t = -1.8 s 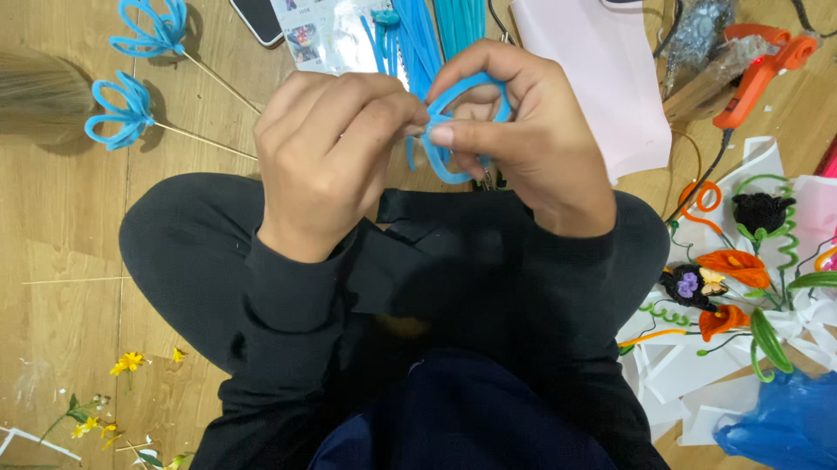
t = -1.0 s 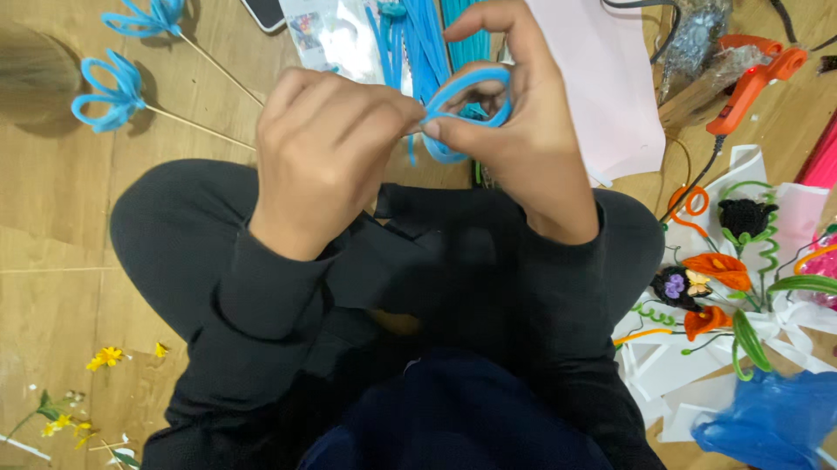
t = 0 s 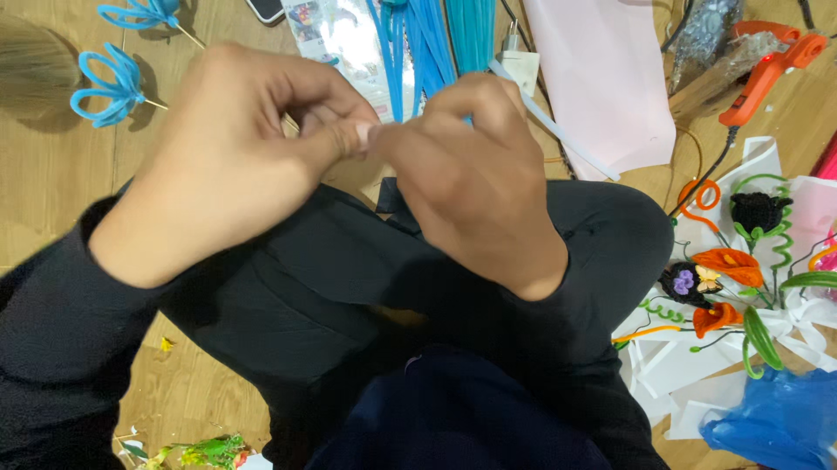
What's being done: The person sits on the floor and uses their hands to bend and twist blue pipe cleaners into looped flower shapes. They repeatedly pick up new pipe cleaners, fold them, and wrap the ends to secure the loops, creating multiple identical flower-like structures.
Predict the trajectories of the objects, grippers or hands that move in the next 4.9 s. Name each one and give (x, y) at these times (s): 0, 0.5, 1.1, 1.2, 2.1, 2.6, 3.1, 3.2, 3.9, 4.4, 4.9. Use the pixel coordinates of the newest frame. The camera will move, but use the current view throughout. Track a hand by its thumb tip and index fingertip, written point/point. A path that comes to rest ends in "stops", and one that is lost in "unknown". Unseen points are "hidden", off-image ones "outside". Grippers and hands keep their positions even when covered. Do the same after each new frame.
blue looped pipe cleaner: (459, 142) (453, 141) (439, 113) (433, 97) (440, 111) (425, 152) (425, 159) (428, 149) (413, 177) (424, 136) (428, 170)
left hand: (365, 119)/(365, 142) (369, 164)/(393, 138) (377, 155)/(380, 174) (371, 136)/(373, 154) (397, 165)/(368, 138) (350, 149)/(359, 161) (365, 152)/(334, 178) (352, 153)/(330, 190) (324, 157)/(331, 183) (349, 161)/(351, 151) (338, 172)/(346, 177)
right hand: (404, 125)/(388, 137) (407, 164)/(455, 56) (414, 152)/(408, 159) (409, 164)/(436, 118) (403, 145)/(412, 130) (383, 152)/(393, 131) (369, 165)/(375, 152) (373, 164)/(376, 155) (356, 158)/(356, 158) (369, 155)/(369, 151) (365, 179)/(367, 173)

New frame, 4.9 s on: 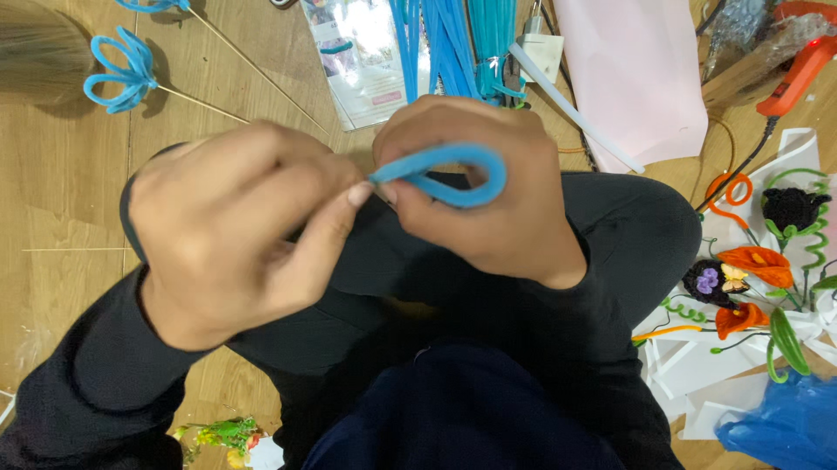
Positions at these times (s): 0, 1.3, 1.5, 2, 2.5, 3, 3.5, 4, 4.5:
blue looped pipe cleaner: (442, 170) (408, 87) (378, 106) (373, 72) (372, 89) (365, 77) (389, 70) (375, 69) (384, 113)
left hand: (348, 171)/(357, 176) (366, 92)/(366, 88) (338, 78)/(347, 107) (347, 63)/(355, 52) (341, 64)/(333, 77) (335, 51)/(336, 55) (364, 43)/(356, 45) (356, 47)/(347, 42) (362, 55)/(367, 63)
right hand: (376, 178)/(378, 173) (400, 96)/(400, 92) (394, 97)/(396, 98) (431, 41)/(422, 44) (427, 47)/(412, 48) (422, 40)/(412, 39) (434, 30)/outside (474, 20)/(465, 1) (408, 88)/(423, 102)

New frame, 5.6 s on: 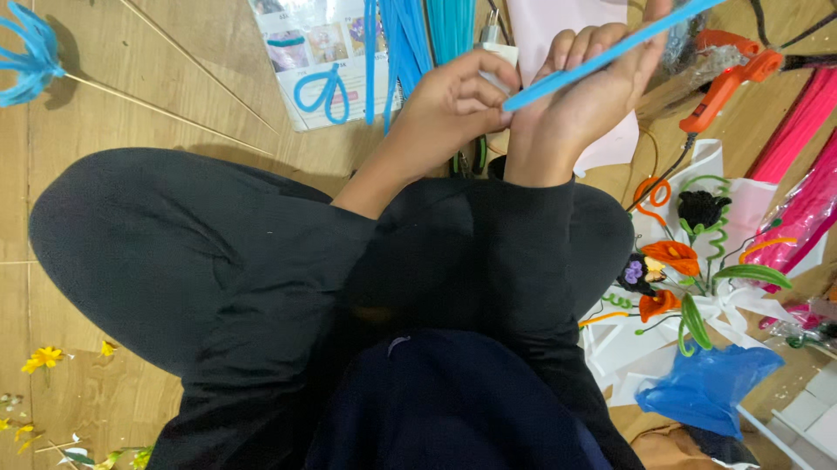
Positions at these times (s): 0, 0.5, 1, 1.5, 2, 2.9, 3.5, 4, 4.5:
blue pipe cleaner: (608, 55) (537, 58) (468, 46) (440, 36) (449, 39) (453, 32) (451, 32) (442, 22) (428, 23)
left hand: (513, 113)/(513, 89) (471, 40)/(475, 42) (436, 18)/outside (417, 5)/outside outside/(420, 17) (416, 10)/(417, 6) (413, 10)/outside (400, 12)/(393, 19) (414, 23)/outside
right hand: (623, 29)/outside (634, 8)/outside outside (475, 22)/(460, 26) (489, 10)/(470, 16) (491, 9)/(464, 15) (493, 5)/(452, 7) (447, 15)/outside (447, 24)/(437, 19)

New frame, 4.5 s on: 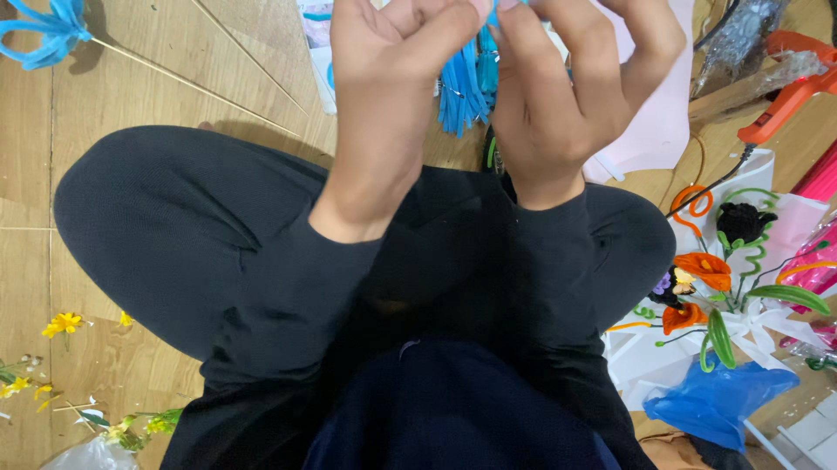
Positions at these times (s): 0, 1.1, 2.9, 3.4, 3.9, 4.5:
blue pipe cleaner: (497, 13) (558, 50) (532, 16) (516, 20) (502, 25) (537, 19)
left hand: (477, 11)/outside (466, 1)/outside (486, 8)/(479, 40) outside outside (513, 24)/(508, 4)
right hand: (524, 19)/(511, 11) (501, 24)/(497, 38) (556, 7)/outside outside/(703, 9) (534, 66)/(529, 37) outside

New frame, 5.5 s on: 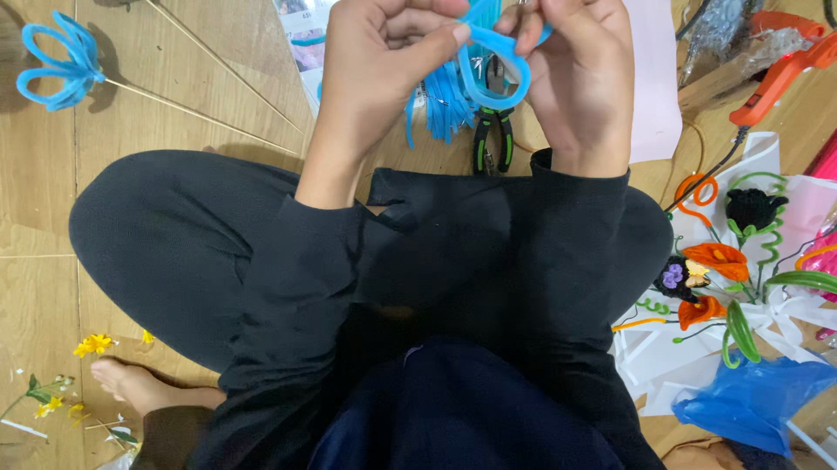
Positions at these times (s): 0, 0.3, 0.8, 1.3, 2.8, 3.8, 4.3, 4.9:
blue pipe cleaner: (497, 50) (507, 48) (497, 54) (497, 67) (481, 243) (452, 393) (416, 394) (430, 384)
left hand: (463, 35)/(460, 4) (465, 34)/(463, 21) (461, 30)/(461, 19) (477, 51)/(477, 34) (453, 219)/(452, 214) (400, 379)/(399, 380) (340, 392)/(353, 399) (362, 397)/(365, 400)
right hand: outside/(533, 38) outside (550, 3)/outside (540, 7)/outside (539, 202)/(520, 203) (536, 344)/(488, 341) (458, 389)/(427, 336) (425, 356)/(415, 346)

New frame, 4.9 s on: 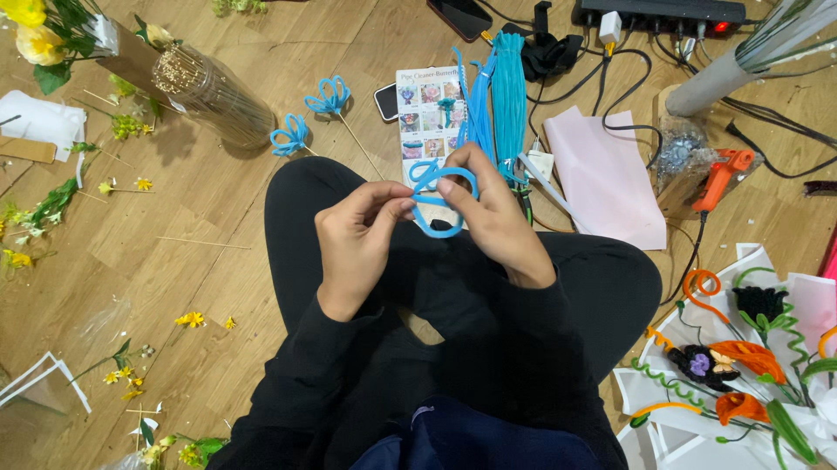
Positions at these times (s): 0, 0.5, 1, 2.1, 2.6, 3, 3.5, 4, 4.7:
blue pipe cleaner: (442, 202) (450, 214) (437, 209) (445, 209) (432, 215) (435, 219) (427, 224) (389, 289) (455, 277)
left hand: (409, 195)/(410, 192) (422, 205)/(423, 204) (400, 195)/(404, 198) (414, 204)/(414, 203) (400, 195)/(404, 200) (408, 211)/(388, 175) (410, 210)/(408, 199) (408, 247)/(405, 214) (422, 270)/(427, 273)
right hand: (442, 176)/(438, 176) (438, 187)/(432, 185) (428, 212)/(431, 205) (430, 204)/(436, 193) (471, 171)/(444, 159) (425, 207)/(414, 188) (424, 210)/(411, 202) (409, 281)/(404, 267) (434, 270)/(430, 272)

